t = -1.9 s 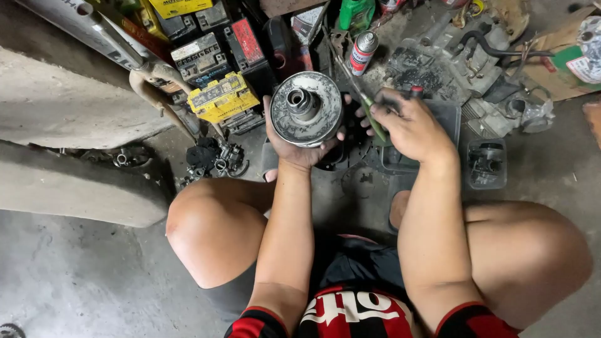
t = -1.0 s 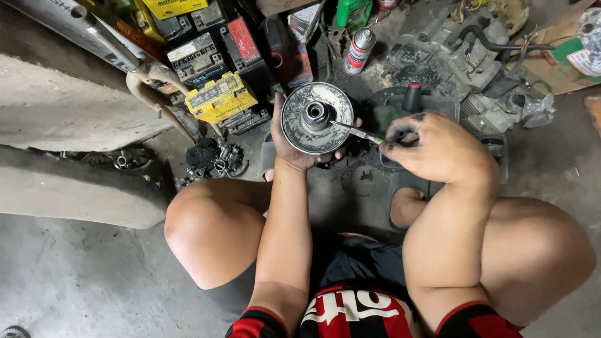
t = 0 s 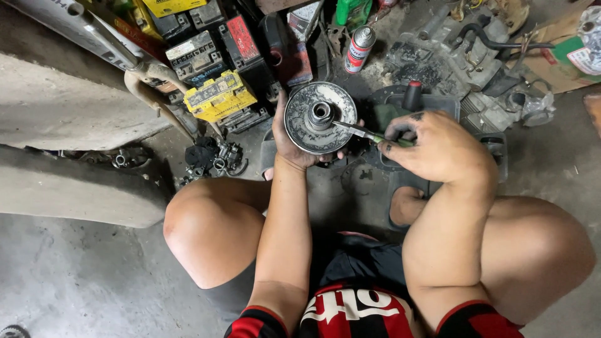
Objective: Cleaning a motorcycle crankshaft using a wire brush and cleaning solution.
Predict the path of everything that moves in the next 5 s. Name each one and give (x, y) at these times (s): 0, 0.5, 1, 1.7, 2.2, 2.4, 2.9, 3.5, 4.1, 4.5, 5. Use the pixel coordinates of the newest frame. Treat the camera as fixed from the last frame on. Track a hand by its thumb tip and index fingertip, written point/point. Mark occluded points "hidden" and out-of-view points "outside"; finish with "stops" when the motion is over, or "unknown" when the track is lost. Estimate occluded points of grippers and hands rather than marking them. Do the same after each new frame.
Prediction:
metal pulley half with long shaft: (320, 115) (312, 113) (285, 103) (289, 105) (301, 98) (306, 98) (315, 100) (334, 118) (339, 144) (338, 127) (309, 100)
metal pulley half with short hub: (320, 118) (314, 116) (290, 106) (293, 107) (301, 98) (306, 97) (314, 98) (333, 117) (338, 141) (336, 126) (311, 95)
green-handled long-nose pliers: (372, 135) (370, 133) (368, 116) (367, 95) (366, 80) (373, 74) (369, 74) (393, 59) (371, 76) (399, 63) (370, 122)
left hand: (281, 94)/(340, 94) (278, 96)/(331, 91) (258, 113)/(300, 106) (255, 93)/(308, 80) (252, 94)/(304, 79) (257, 107)/(289, 82) (271, 110)/(297, 85) (269, 95)/(325, 73) (303, 100)/(346, 105) (300, 96)/(339, 92) (272, 94)/(302, 72)
right hand: (388, 150)/(391, 140) (389, 149)/(392, 140) (388, 133)/(388, 131) (352, 120)/(366, 132) (356, 91)/(358, 99) (353, 94)/(364, 91) (347, 100)/(360, 93) (368, 106)/(381, 85) (358, 117)/(374, 105) (389, 91)/(400, 90) (397, 132)/(389, 137)

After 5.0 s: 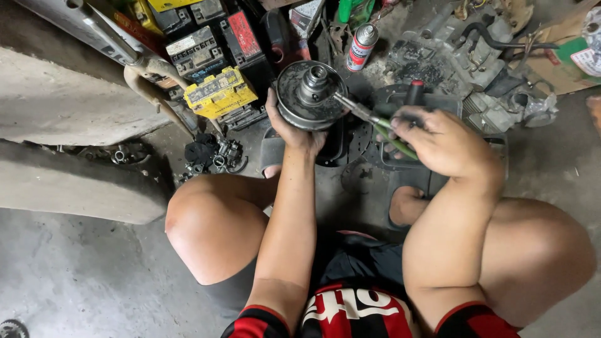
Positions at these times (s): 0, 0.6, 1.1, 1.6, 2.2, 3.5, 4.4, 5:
metal pulley half with long shaft: (310, 97) (322, 95) (319, 95) (314, 95) (283, 97) (300, 100) (308, 104) (322, 114)
metal pulley half with short hub: (312, 91) (323, 88) (320, 88) (315, 88) (283, 91) (301, 97) (310, 101) (342, 110)
green-handled long-nose pliers: (371, 118) (362, 122) (359, 123) (354, 126) (361, 116) hidden (358, 148) (358, 148)
left hand: (272, 90)/(303, 69) (277, 84)/(308, 69) (276, 90)/(305, 72) (272, 92)/(301, 74) (251, 100)/(275, 75) (260, 100)/(291, 79) (265, 96)/(301, 77) (308, 94)/(332, 80)
right hand: (398, 128)/(390, 134) (381, 126)/(378, 142) (385, 119)/(381, 136) (375, 123)/(371, 146) (377, 110)/(374, 130) (356, 125)/(363, 128) (370, 105)/(376, 77) (335, 153)/(346, 62)

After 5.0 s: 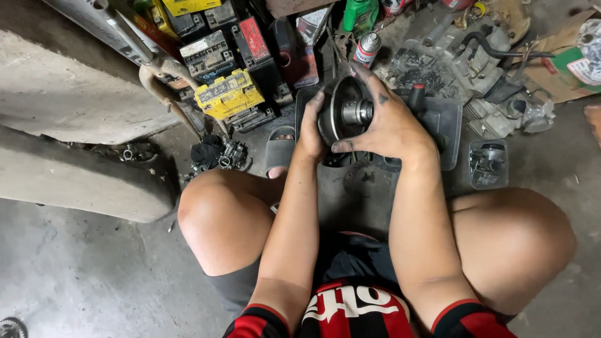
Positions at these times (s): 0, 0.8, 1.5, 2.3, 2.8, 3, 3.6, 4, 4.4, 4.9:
metal pulley half with long shaft: (331, 115) (335, 105) (333, 109) (337, 105) (333, 105) (329, 107) (297, 98) (282, 99) stops
metal pulley half with short hub: (349, 113) (365, 107) (363, 110) (373, 108) (369, 108) (368, 109) (368, 106) (331, 121) (326, 127) (326, 129)
left hand: (318, 96)/(341, 84) (340, 121)/(335, 72) (326, 101)/(334, 86) (336, 118)/(330, 73) (334, 115)/(325, 74) (323, 108)/(321, 81) (275, 96)/(285, 73) (246, 97)/(272, 86) (250, 99)/(272, 86) (255, 96)/(276, 85)
right hand: (342, 153)/(355, 66) (351, 132)/(360, 68) (353, 149)/(357, 70) (364, 126)/(366, 75) (365, 117)/(364, 77) (357, 142)/(364, 68) (354, 132)/(366, 70) (317, 149)/(331, 96) (316, 153)/(323, 102) (314, 154)/(322, 106)

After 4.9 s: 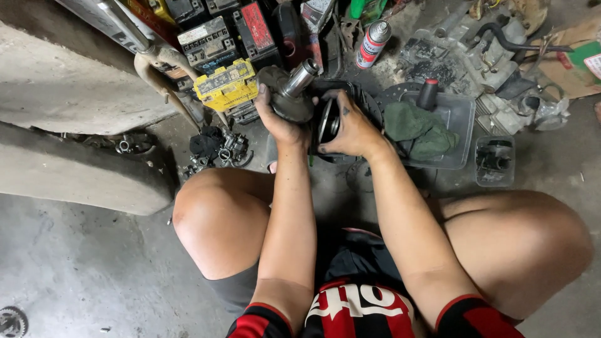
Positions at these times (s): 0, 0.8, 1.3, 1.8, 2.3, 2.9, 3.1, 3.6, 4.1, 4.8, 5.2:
metal pulley half with long shaft: (287, 92) (288, 90) (288, 88) (289, 90) (287, 91) (283, 89) (283, 90) (277, 91) (308, 109) (298, 96) (297, 95)
metal pulley half with short hub: (330, 122) (333, 130) (335, 128) (333, 133) (330, 132) hidden hidden hidden hidden (337, 132) (337, 132)
black wire brush: hidden hidden hidden hidden hidden hidden hidden hidden (362, 88) (364, 103) (367, 110)
left hand: (255, 88)/(277, 75) (258, 84)/(280, 77) (257, 80)/(282, 77) (255, 84)/(281, 80) (251, 88)/(275, 74) (242, 88)/(270, 73) (241, 88)/(269, 74) (228, 91)/(261, 55) (261, 104)/(323, 59) (253, 92)/(299, 47) (252, 91)/(298, 49)
right hand: (316, 148)/(326, 98) (321, 154)/(330, 117) (325, 146)/(328, 117) (334, 120)/(338, 110) (322, 142)/(324, 118) (317, 151)/(313, 134) (317, 142)/(311, 133) (319, 137)/(316, 118) (365, 105)/(355, 82) (380, 105)/(384, 103) (387, 113)/(389, 117)

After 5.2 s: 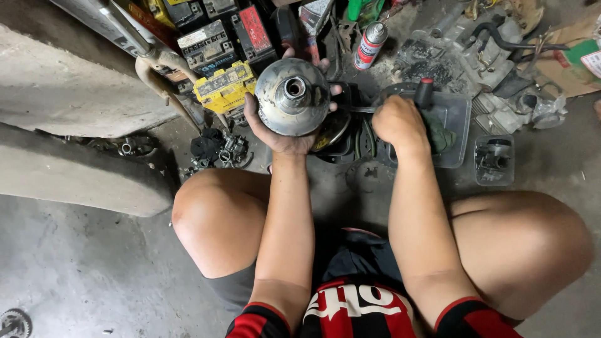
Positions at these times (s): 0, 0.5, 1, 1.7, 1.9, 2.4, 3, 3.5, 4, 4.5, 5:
metal pulley half with long shaft: (293, 96) (289, 96) (282, 93) (300, 94) (305, 95) (311, 96) (317, 98) (319, 103) (319, 106) (321, 107) (331, 111)
black wire brush: (364, 110) (360, 106) (366, 97) (353, 98) (354, 101) (360, 90) (363, 90) (357, 86) (358, 90) (352, 101) (357, 88)
left hand: (249, 92)/(293, 50) (248, 95)/(284, 50) (242, 97)/(272, 54) (261, 93)/(294, 55) (267, 90)/(302, 55) (266, 92)/(302, 56) (276, 92)/(314, 57) (274, 91)/(317, 69) (277, 93)/(319, 69) (282, 90)/(327, 68) (291, 86)/(336, 82)
right hand: (384, 113)/(386, 117) (385, 108)/(378, 105) (403, 105)/(394, 105) (371, 114)/(374, 107) (371, 121)/(365, 111) (372, 98)/(373, 97) (371, 91)/(376, 93) (369, 90)/(372, 91) (372, 97)/(372, 103) (369, 102)/(367, 108) (374, 95)/(378, 99)

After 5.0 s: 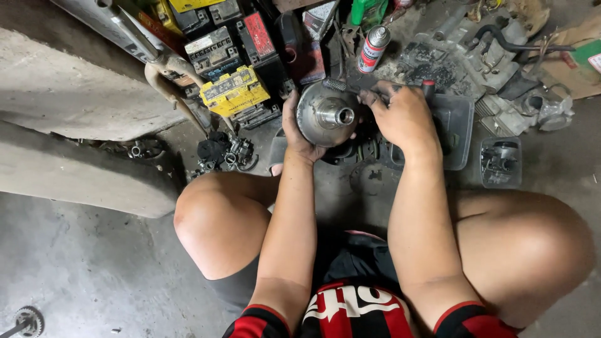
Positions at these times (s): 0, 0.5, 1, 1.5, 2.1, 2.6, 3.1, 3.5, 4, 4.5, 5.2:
metal pulley half with long shaft: (329, 115) (315, 101) (310, 99) (304, 97) (293, 90) (306, 92) (307, 100) (316, 107) (323, 110) (333, 115) (334, 114)
black wire brush: (354, 91) (363, 85) (364, 82) (355, 93) (345, 107) (346, 115) (349, 103) (354, 92) (357, 95) (349, 104) (353, 95)
left hand: (290, 90)/(334, 86) (274, 84)/(316, 75) (264, 82)/(308, 74) (262, 86)/(297, 72) (248, 87)/(278, 67) (261, 81)/(296, 66) (262, 82)/(304, 67) (276, 86)/(319, 73) (287, 89)/(331, 73) (307, 83)/(338, 80) (303, 82)/(340, 83)
right hand: (371, 98)/(376, 102) (375, 92)/(378, 98) (378, 88)/(383, 96) (360, 104)/(366, 107) (358, 101)/(363, 112) (358, 116)/(361, 121) (362, 102)/(364, 107) (365, 97)/(368, 105) (368, 97)/(371, 108) (364, 103)/(366, 109) (367, 97)/(372, 105)

